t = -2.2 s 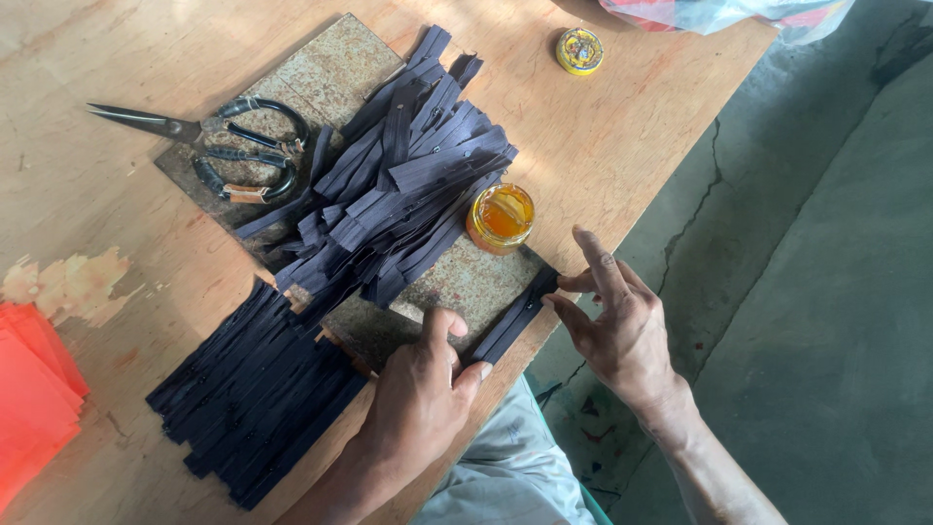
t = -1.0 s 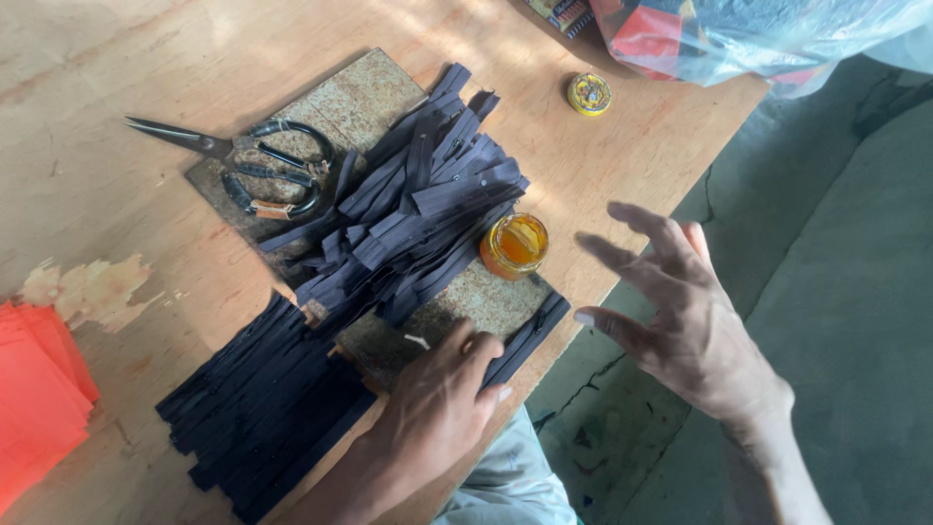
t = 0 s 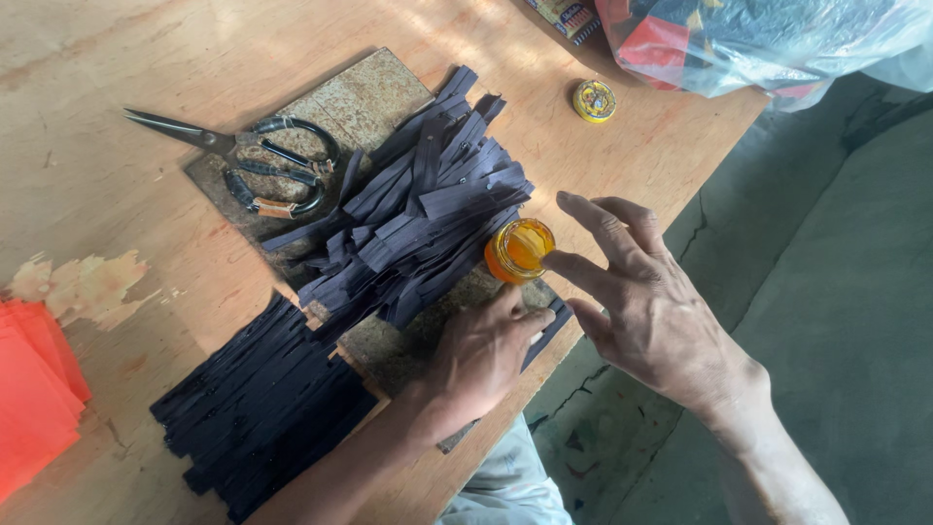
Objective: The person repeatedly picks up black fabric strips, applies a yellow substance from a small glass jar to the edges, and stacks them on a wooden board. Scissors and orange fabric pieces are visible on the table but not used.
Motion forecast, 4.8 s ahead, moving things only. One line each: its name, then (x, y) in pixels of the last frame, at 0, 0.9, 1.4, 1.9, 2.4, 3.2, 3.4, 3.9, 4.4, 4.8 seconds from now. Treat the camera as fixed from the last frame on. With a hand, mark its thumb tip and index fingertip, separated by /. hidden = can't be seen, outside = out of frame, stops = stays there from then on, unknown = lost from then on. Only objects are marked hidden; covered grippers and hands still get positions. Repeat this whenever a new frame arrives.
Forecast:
black zipper fabric strip: (536, 340) (529, 357) stops
left hand: (526, 331)/(541, 313) (535, 330)/(538, 323) (536, 330)/(540, 323) (539, 328)/(540, 325) (537, 327)/(538, 324) (531, 331)/(522, 329) stops
right hand: (569, 311)/(547, 258) (555, 416)/(580, 311) (546, 428)/(561, 332) (551, 411)/(577, 312) (527, 433)/(551, 339) (530, 452)/(524, 381) (530, 452)/(519, 392) (539, 454)/(504, 402) (562, 412)/(542, 354) (556, 422)/(536, 363)

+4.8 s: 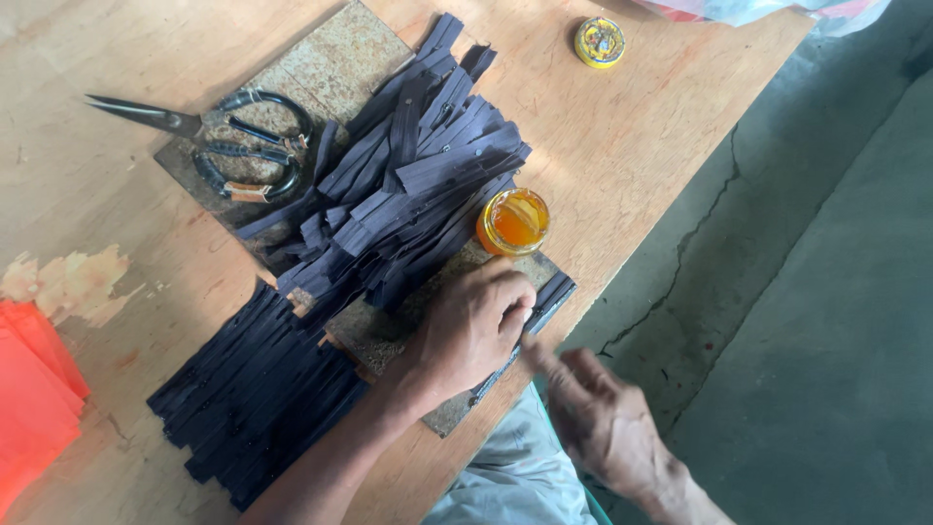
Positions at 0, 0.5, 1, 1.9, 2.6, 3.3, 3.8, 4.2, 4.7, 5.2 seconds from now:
black zipper fabric strip: (525, 332) (552, 341) (527, 346) (521, 331) stops
left hand: (525, 308)/(517, 310) (544, 356)/(540, 345) (465, 374)/(481, 362) (494, 376)/(492, 364) (494, 378)/(491, 364) (480, 378)/(483, 374) (478, 365)/(491, 360) (490, 364)/(489, 358) stops
right hand: (558, 402)/(535, 342) (535, 405)/(597, 282) (582, 327)/(597, 269) (577, 288)/(613, 241) (583, 275)/(635, 205) (535, 275)/(492, 226) (556, 285)/(523, 238) (639, 371)/(700, 274) (566, 398)/(588, 286) (552, 403)/(572, 295)

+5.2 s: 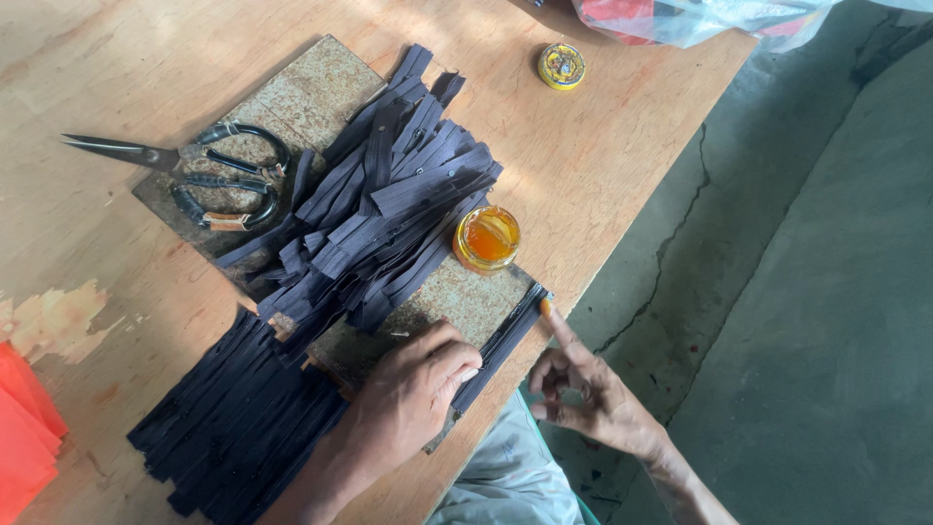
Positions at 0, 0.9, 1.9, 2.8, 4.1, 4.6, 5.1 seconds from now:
black zipper fabric strip: (499, 347) (497, 344) (488, 346) (484, 344) (486, 351) (439, 376) (11, 428)
left hand: (473, 372)/(471, 367) (457, 374)/(470, 363) (455, 376)/(470, 365) (456, 374)/(468, 364) (472, 371)/(472, 363) (428, 402)/(436, 392) (73, 455)/(73, 434)
right hand: (535, 413)/(548, 306) (507, 446)/(516, 343) (526, 448)/(474, 402) (520, 450)/(471, 407) (540, 300)/(558, 228) (538, 314)/(586, 221) (223, 317)/(218, 202)

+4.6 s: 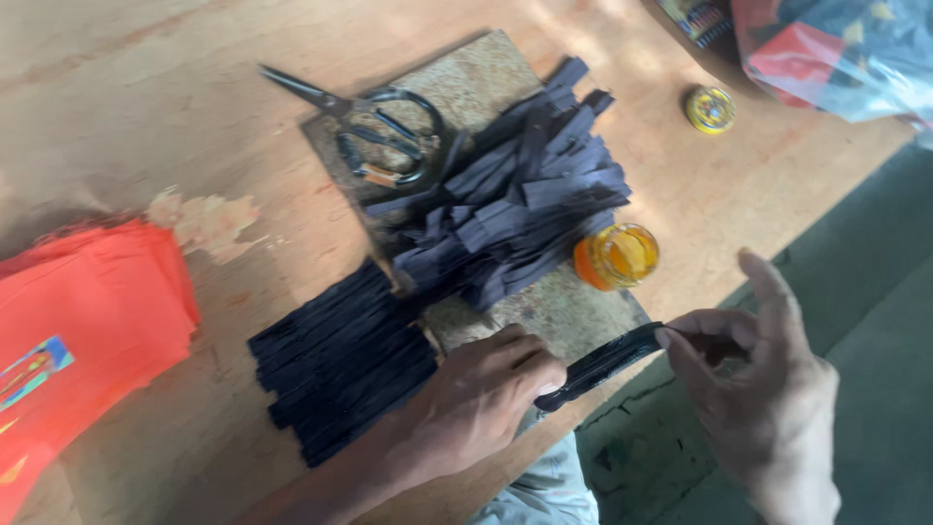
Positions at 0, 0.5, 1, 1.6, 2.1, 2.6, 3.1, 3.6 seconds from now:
black zipper fabric strip: (598, 366) (242, 300) (235, 294) (245, 288) (264, 288) (309, 292) stops
left hand: (538, 391)/(551, 383) (225, 342)/(232, 324) (244, 322)/(241, 314) (256, 319)/(255, 313) (265, 325)/(260, 318) (346, 310)/(343, 286) (548, 237)/(561, 210) (538, 202)/(546, 195)
right hand: (671, 338)/(752, 261) (377, 258)/(408, 155) (347, 254)/(368, 153) (355, 244)/(343, 165) (426, 202)/(413, 132) (776, 251)/(761, 240) (737, 316)/(775, 267) (696, 335)/(741, 275)

